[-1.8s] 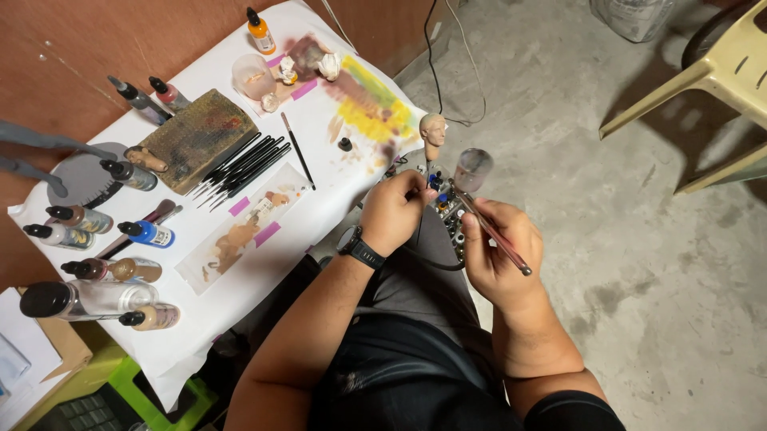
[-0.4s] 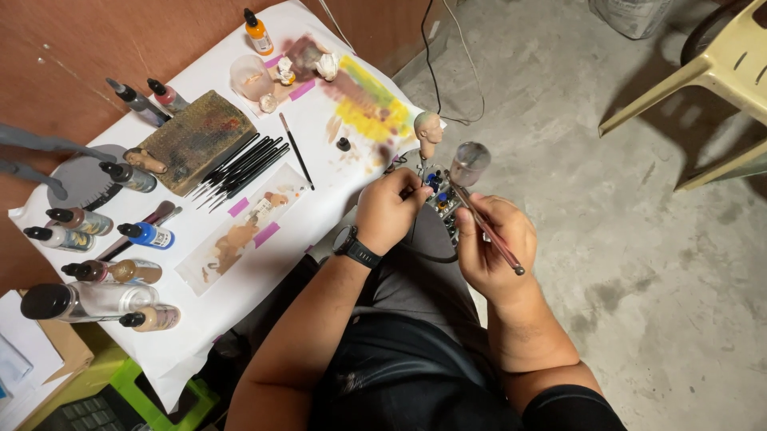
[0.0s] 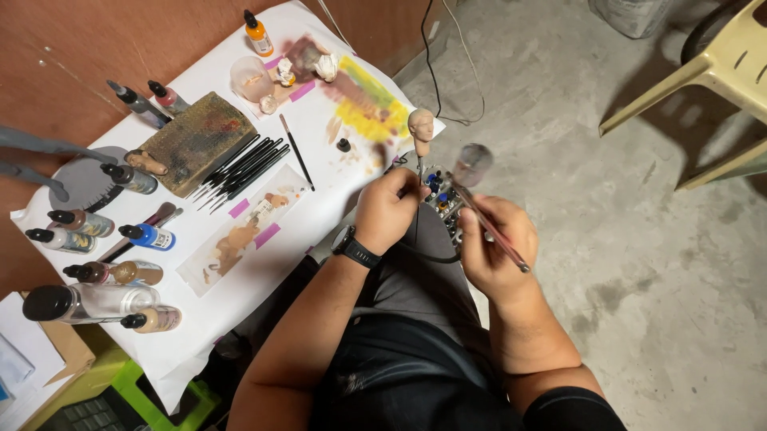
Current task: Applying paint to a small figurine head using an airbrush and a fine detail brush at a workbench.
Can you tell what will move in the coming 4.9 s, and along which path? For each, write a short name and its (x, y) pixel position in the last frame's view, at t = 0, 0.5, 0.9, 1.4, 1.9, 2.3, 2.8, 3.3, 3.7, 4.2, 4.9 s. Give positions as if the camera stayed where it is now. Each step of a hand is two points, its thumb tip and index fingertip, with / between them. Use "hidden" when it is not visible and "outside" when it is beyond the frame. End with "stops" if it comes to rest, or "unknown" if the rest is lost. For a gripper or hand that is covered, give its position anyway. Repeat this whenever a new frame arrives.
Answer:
figurine head on a stick: (421, 129) (425, 132) (423, 132) (428, 132) (428, 131) (421, 132) (418, 131) (423, 132) (413, 129) (411, 131) (357, 122)
left hand: (426, 187)/(419, 190) (423, 185)/(424, 191) (422, 186)/(424, 194) (426, 190)/(424, 196) (423, 190)/(423, 195) (420, 190)/(425, 195) (418, 189)/(425, 193) (421, 191)/(422, 196) (417, 189)/(424, 193) (416, 190)/(423, 194) (384, 182)/(388, 182)
right hand: (467, 208)/(481, 198) (474, 208)/(484, 198) (476, 212)/(488, 203) (460, 208)/(471, 198) (461, 208)/(472, 198) (466, 207)/(475, 196) (472, 207)/(484, 198) (452, 205)/(461, 195) (466, 209)/(476, 192) (459, 210)/(467, 200) (465, 221)/(472, 205)

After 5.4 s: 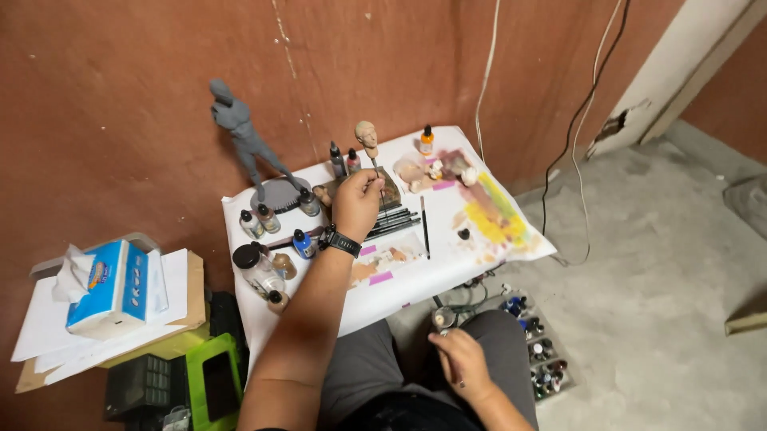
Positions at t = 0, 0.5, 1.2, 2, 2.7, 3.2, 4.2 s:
figurine head on a stick: (367, 136) (349, 142) (329, 167) (324, 173) (328, 173) (327, 175) (308, 199)
airbrush with red handle: (449, 347) (434, 345) (427, 344) stops
left hand: (378, 181)/(379, 187) (364, 179)/(366, 184) (368, 186)/(367, 190) (368, 185)/(367, 188) (371, 188)/(371, 192) (372, 189)/(371, 192) (353, 186)/(353, 188)
right hand: (440, 345)/(431, 338) (428, 348)/(419, 343) (422, 349)/(413, 345) stops

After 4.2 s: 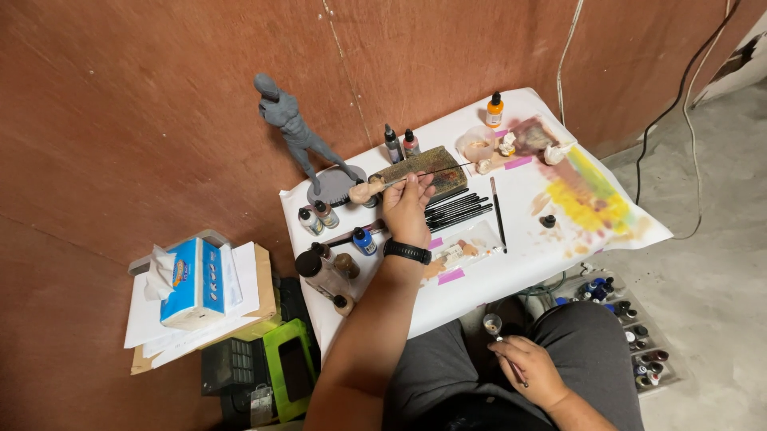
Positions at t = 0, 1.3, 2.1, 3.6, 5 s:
figurine head on a stick: (364, 192) (416, 105) (419, 104) (413, 107) (413, 107)
airbrush with red handle: (503, 350) (510, 352) (511, 350) (544, 339) (540, 381)
left hand: (412, 176)/(413, 179) (424, 145)/(423, 156) (430, 153)/(424, 149) (528, 335)/(528, 332) (343, 309)/(315, 314)
right hand: (500, 355)/(489, 348) (505, 354)/(495, 350) (506, 355)/(496, 351) (530, 335)/(522, 328) (522, 382)/(514, 373)

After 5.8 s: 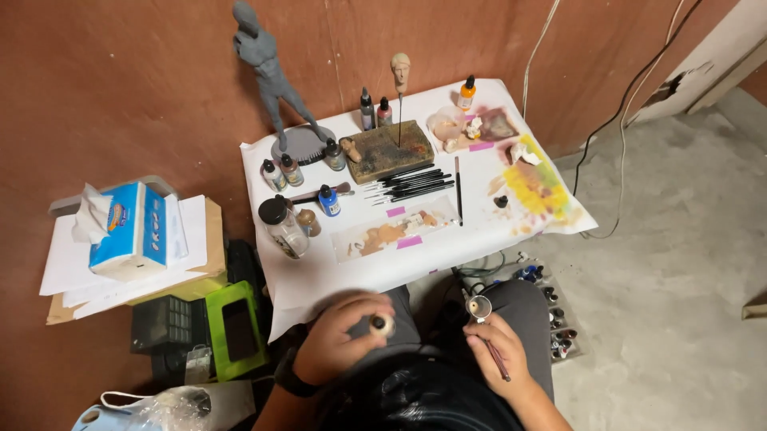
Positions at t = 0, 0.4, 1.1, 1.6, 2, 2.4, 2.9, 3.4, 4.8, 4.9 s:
airbrush with red handle: (487, 336) (478, 335) (475, 339) (471, 340) (463, 326) (463, 320) (463, 319) (489, 336) (480, 345) (481, 344)
beige paint dropper bottle: (380, 324) (406, 332) (439, 344) (437, 341) (429, 332) (428, 330) (427, 328) (419, 307) hidden hidden
left hand: (388, 342)/(391, 313) (412, 345)/(420, 318) (443, 358)/(447, 328) (440, 343)/(443, 347) (436, 345)/(440, 319) (433, 341)/(436, 315) (435, 339)/(434, 312) (423, 320)/(428, 289) (465, 294)/(458, 298) (466, 294)/(457, 298)
right hand: (471, 337)/(464, 332) (463, 336)/(456, 332) (456, 346)/(456, 343) (453, 349)/(447, 332) (446, 341)/(450, 331) (447, 334)/(445, 320) (443, 341)/(447, 321) (465, 332)/(464, 317) (456, 336)/(455, 319) (457, 336)/(455, 319)

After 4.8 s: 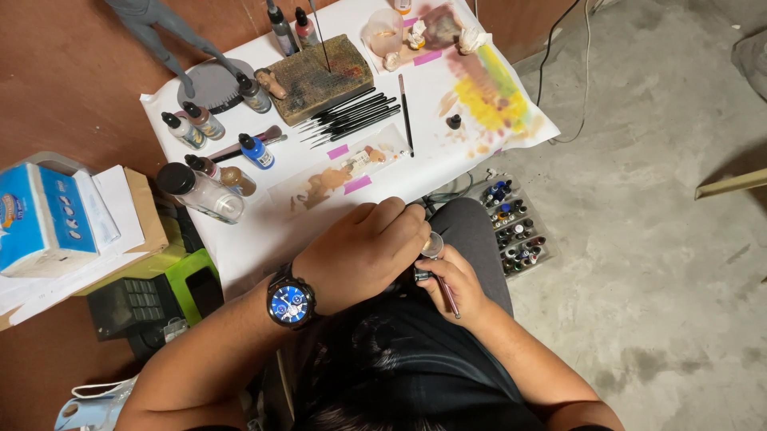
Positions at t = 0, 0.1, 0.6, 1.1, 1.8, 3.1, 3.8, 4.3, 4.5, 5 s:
airbrush with red handle: (441, 279) (441, 279) (442, 278) (442, 276) (428, 259) (422, 243) (440, 242) (451, 255) (453, 256) (462, 254)
beige paint dropper bottle: hidden hidden hidden (399, 235) (396, 271) (388, 254) (257, 238) (245, 217) stops
left hand: (409, 236)/(403, 240) (411, 235)/(403, 241) (409, 233)/(403, 241) (389, 238)/(402, 222) (395, 254)/(399, 268) (390, 264)/(389, 241) (273, 234)/(253, 217) (258, 232)/(219, 231) (311, 209)/(312, 192) (309, 19)/(305, 9)
right hand: (416, 274)/(412, 257) (416, 275)/(413, 258) (418, 276)/(414, 257) (416, 276)/(413, 256) (413, 266)/(406, 253) (405, 258)/(403, 243) (422, 248)/(419, 237) (436, 257)/(433, 251) (439, 259)/(437, 253) (448, 257)/(444, 252)

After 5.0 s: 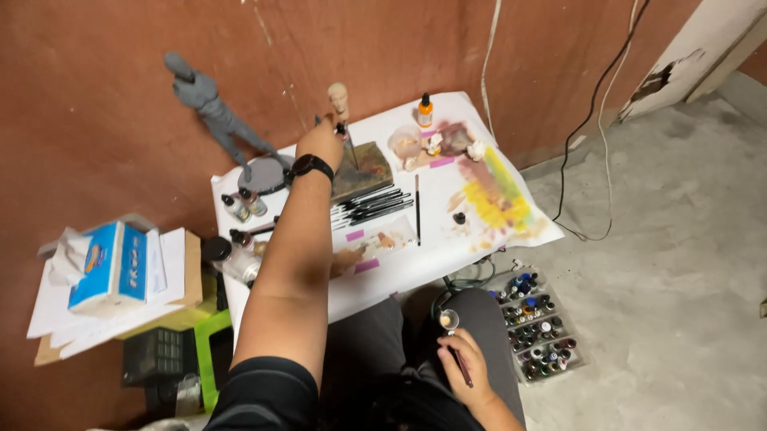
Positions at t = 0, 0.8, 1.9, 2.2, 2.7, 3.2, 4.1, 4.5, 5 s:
airbrush with red handle: (455, 347) (454, 341) (406, 339) (410, 345) (408, 347) (425, 327) (446, 334) (433, 362) (431, 366)
red paint dropper bottle: (340, 132) (315, 153) (386, 350) (385, 352) (393, 353) (392, 338) (388, 335) (388, 315) (406, 325)
left hand: (338, 136)/(336, 128) (323, 151)/(314, 149) (381, 358)/(379, 332) (386, 362)/(377, 336) (390, 367)/(397, 357) (392, 356)/(393, 329) (393, 350)/(393, 321) (373, 322)/(387, 301) (386, 318)/(404, 311)
right hand: (441, 349)/(438, 343) (440, 343)/(438, 339) (389, 343)/(396, 343) (396, 352)/(402, 348) (391, 364)/(394, 352) (398, 349)/(411, 329) (421, 340)/(424, 325) (411, 361)/(413, 347) (407, 363)/(409, 349)

